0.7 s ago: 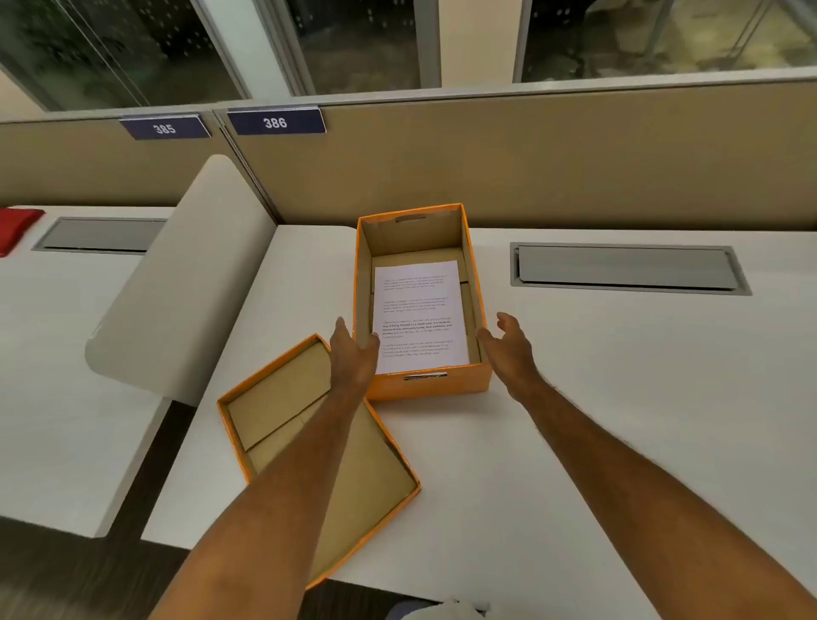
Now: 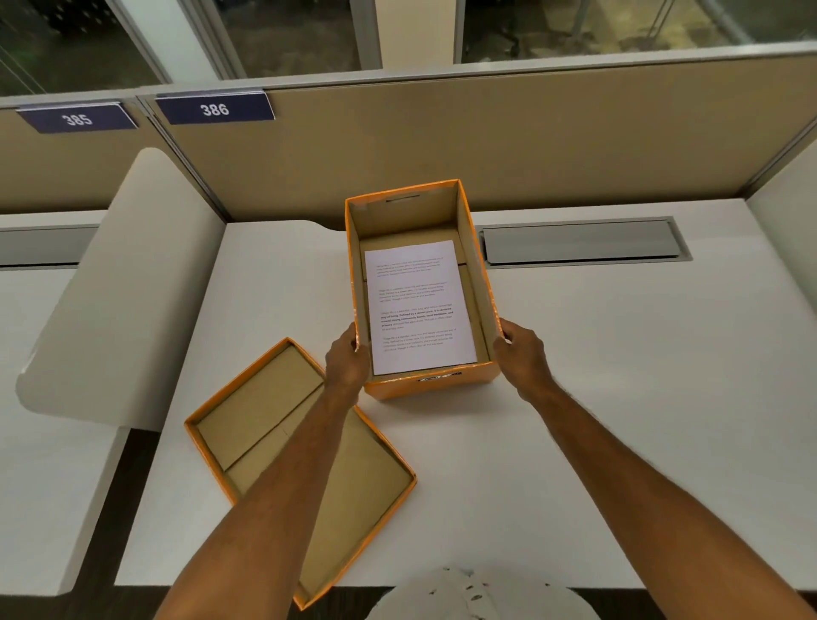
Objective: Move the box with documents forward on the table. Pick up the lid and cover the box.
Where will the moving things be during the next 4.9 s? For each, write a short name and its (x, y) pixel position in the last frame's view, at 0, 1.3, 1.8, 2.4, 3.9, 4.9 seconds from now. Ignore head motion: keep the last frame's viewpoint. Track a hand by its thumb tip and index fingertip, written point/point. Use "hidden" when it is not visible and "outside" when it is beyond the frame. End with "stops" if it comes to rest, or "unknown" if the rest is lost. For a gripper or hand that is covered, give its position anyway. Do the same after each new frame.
orange cardboard box: (420, 291) (486, 426) stops
orange box lid: (300, 467) (300, 467) (300, 467) (303, 461) (354, 267) (483, 313)
printed paper documents: (417, 307) (472, 338) (472, 338) (472, 338) (472, 338) hidden
left hand: (368, 343)/(372, 325) (384, 382)/(377, 378) (276, 478)/(245, 468) (255, 514)/(248, 508) (377, 307)/(397, 310) (404, 301)/(405, 299)
right hand: (500, 335)/(488, 328) (503, 370)/(519, 335) (359, 449)/(352, 411) (383, 464)/(384, 438) (417, 386)/(418, 369) (575, 341)/(568, 327)

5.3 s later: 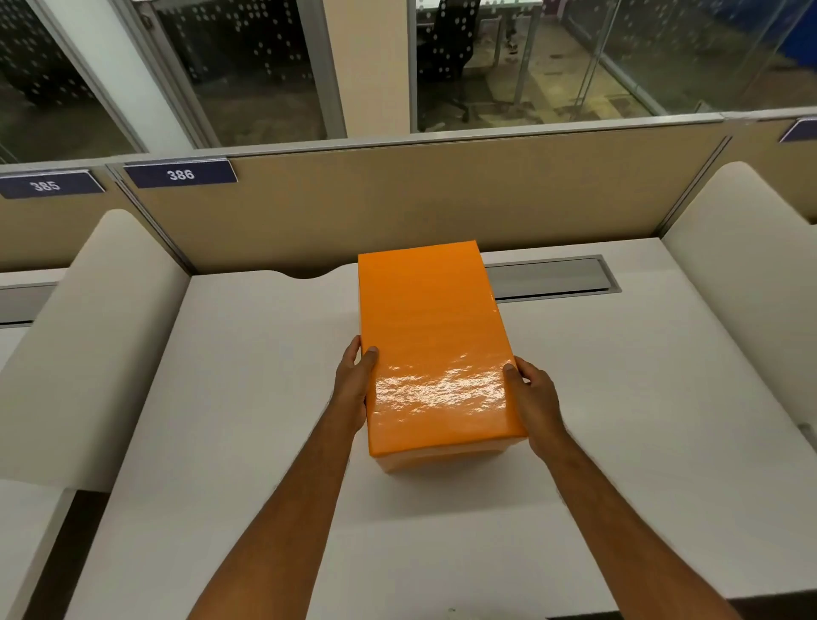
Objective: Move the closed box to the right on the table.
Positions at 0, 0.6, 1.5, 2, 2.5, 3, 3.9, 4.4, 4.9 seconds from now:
orange cardboard box: (447, 459) (447, 459) (447, 459) (447, 459) (455, 458) (584, 418) (666, 365) (660, 354) (659, 352)
orange box lid: (435, 348) (432, 345) (431, 351) (432, 352) (447, 347) (583, 313) (672, 267) (665, 261) (664, 258)
left hand: (374, 348)/(363, 340) (375, 347)/(365, 339) (372, 357)/(370, 355) (375, 363)/(372, 368) (400, 376)/(398, 376) (537, 342)/(525, 338) (642, 293)/(626, 292) (634, 284)/(613, 286) (632, 282)/(612, 285)
right hand: (511, 365)/(504, 363) (503, 361)/(496, 361) (500, 367)/(495, 373) (500, 370)/(494, 376) (510, 393)/(515, 389) (661, 362)/(656, 361) (747, 303)/(735, 312) (738, 294)/(730, 301) (740, 291)/(730, 298)

